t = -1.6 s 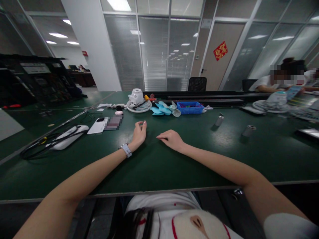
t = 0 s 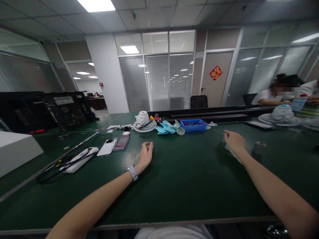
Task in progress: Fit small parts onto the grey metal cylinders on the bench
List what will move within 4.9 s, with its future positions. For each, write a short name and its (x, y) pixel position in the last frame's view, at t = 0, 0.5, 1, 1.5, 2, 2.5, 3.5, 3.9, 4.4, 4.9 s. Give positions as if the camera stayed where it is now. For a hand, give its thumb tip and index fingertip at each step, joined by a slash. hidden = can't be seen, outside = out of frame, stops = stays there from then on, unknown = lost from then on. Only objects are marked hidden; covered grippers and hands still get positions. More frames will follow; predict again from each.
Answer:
grey metal cylinder: (224, 138) (225, 137) (225, 138) (212, 138) (172, 151) (169, 153) (219, 138) (218, 139) stops
left hand: (152, 143)/(150, 143) (152, 143)/(150, 143) (152, 143)/(150, 143) (153, 143)/(150, 143) (168, 148)/(163, 140) (166, 145)/(161, 139) (157, 144)/(156, 144) stops
right hand: (225, 134)/(225, 132) (224, 136)/(226, 132) (221, 139)/(226, 132) (205, 137)/(209, 135) (168, 155)/(168, 148) (166, 158)/(168, 149) (213, 137)/(221, 138) (201, 136)/(206, 129) (167, 162)/(160, 159) (196, 138)/(191, 136)

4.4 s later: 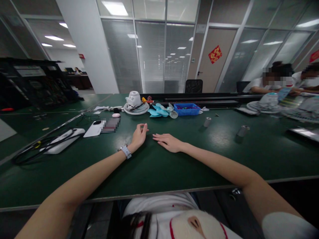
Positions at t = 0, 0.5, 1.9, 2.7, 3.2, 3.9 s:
grey metal cylinder: (207, 122) (207, 122) (209, 124) (210, 124) (211, 123) (173, 124)
left hand: (147, 124)/(146, 126) (147, 124)/(146, 126) (148, 129)/(146, 130) (149, 129)/(149, 131) (151, 127)/(150, 128) (155, 129)/(154, 128)
right hand: (159, 143)/(152, 140) (189, 121)/(184, 119) (204, 123)/(212, 120) (205, 124)/(211, 121) (205, 124)/(211, 121) (170, 129)/(173, 124)

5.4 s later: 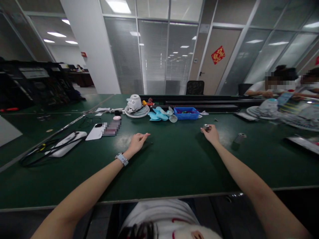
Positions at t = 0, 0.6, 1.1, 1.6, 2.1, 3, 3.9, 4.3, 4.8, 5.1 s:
grey metal cylinder: (207, 128) (206, 128) (206, 128) (206, 128) (205, 129) (206, 128) (161, 138) (162, 140) (160, 139) (175, 132)
left hand: (147, 134)/(150, 136) (140, 130)/(142, 134) (144, 131)/(144, 135) (144, 132)/(144, 135) (140, 128)/(140, 133) (141, 130)/(142, 134) (146, 132)/(146, 135) (162, 137)/(162, 135) (155, 141)/(154, 140) (149, 134)/(151, 134)
right hand: (201, 128)/(206, 126) (151, 147)/(150, 142) (187, 129)/(185, 126) (208, 125)/(207, 123) (200, 130)/(204, 124) (202, 130)/(207, 126) (158, 144)/(159, 136) (158, 144)/(158, 137) (158, 145)/(159, 137) (172, 135)/(174, 130)

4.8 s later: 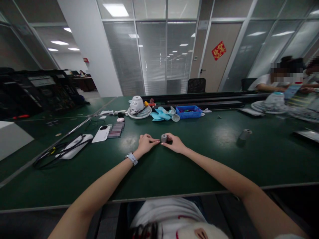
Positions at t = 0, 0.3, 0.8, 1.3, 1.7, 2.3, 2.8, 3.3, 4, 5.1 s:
grey metal cylinder: (164, 139) (178, 131) (212, 126) (211, 126) (211, 126) (211, 126) (211, 126) (212, 126) (212, 126) (162, 141)
left hand: (158, 141)/(158, 140) (153, 134)/(155, 135) (143, 130)/(145, 133) (143, 131)/(143, 133) (144, 131)/(144, 133) (144, 131)/(144, 133) (137, 128)/(138, 130) (142, 130)/(143, 133) (141, 130)/(142, 132) (162, 137)/(163, 137)
right hand: (162, 145)/(162, 137) (175, 134)/(177, 129) (207, 126)/(216, 122) (161, 147)/(153, 146) (197, 124)/(190, 121) (213, 121)/(209, 119) (212, 123)/(210, 120) (207, 128)/(214, 123) (208, 127)/(213, 124) (160, 146)/(160, 138)

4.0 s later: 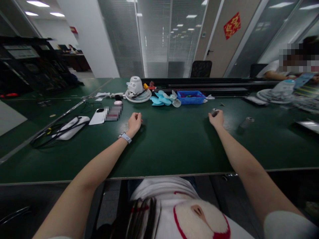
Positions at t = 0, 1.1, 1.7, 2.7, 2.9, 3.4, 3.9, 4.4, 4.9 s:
grey metal cylinder: (214, 113) (162, 125) (162, 125) (178, 115) (209, 111) (217, 114) stops
left hand: (141, 113)/(141, 116) (162, 121)/(163, 121) (162, 120)/(165, 120) (148, 114)/(148, 113) (141, 113)/(143, 113) (140, 116)/(144, 115) stops
right hand: (209, 114)/(215, 111) (159, 130)/(159, 122) (159, 130)/(160, 123) (174, 119)/(176, 112) (203, 113)/(208, 108) (195, 112)/(202, 103) (157, 131)/(152, 128) (211, 107)/(209, 104) (221, 109)/(220, 106)

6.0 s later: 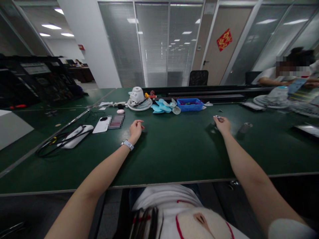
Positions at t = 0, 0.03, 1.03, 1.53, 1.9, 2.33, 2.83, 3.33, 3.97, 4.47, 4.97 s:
grey metal cylinder: (216, 120) (216, 120) (217, 120) (174, 124) (163, 133) (162, 133) (165, 132) (219, 120) (215, 119) stops
left hand: (140, 123)/(143, 122) (140, 123)/(143, 122) (140, 123)/(143, 122) (149, 122)/(149, 121) (163, 129)/(164, 129) (160, 125)/(160, 125) (157, 131)/(157, 131) (141, 123)/(143, 129) stops
right hand: (214, 117)/(218, 118) (214, 117)/(218, 118) (213, 119)/(218, 119) (172, 125)/(175, 122) (160, 136)/(162, 132) (160, 137)/(162, 132) (163, 133)/(166, 129) (214, 118)/(219, 118) (157, 140)/(153, 137) (206, 113)/(206, 111) (217, 115)/(217, 114)

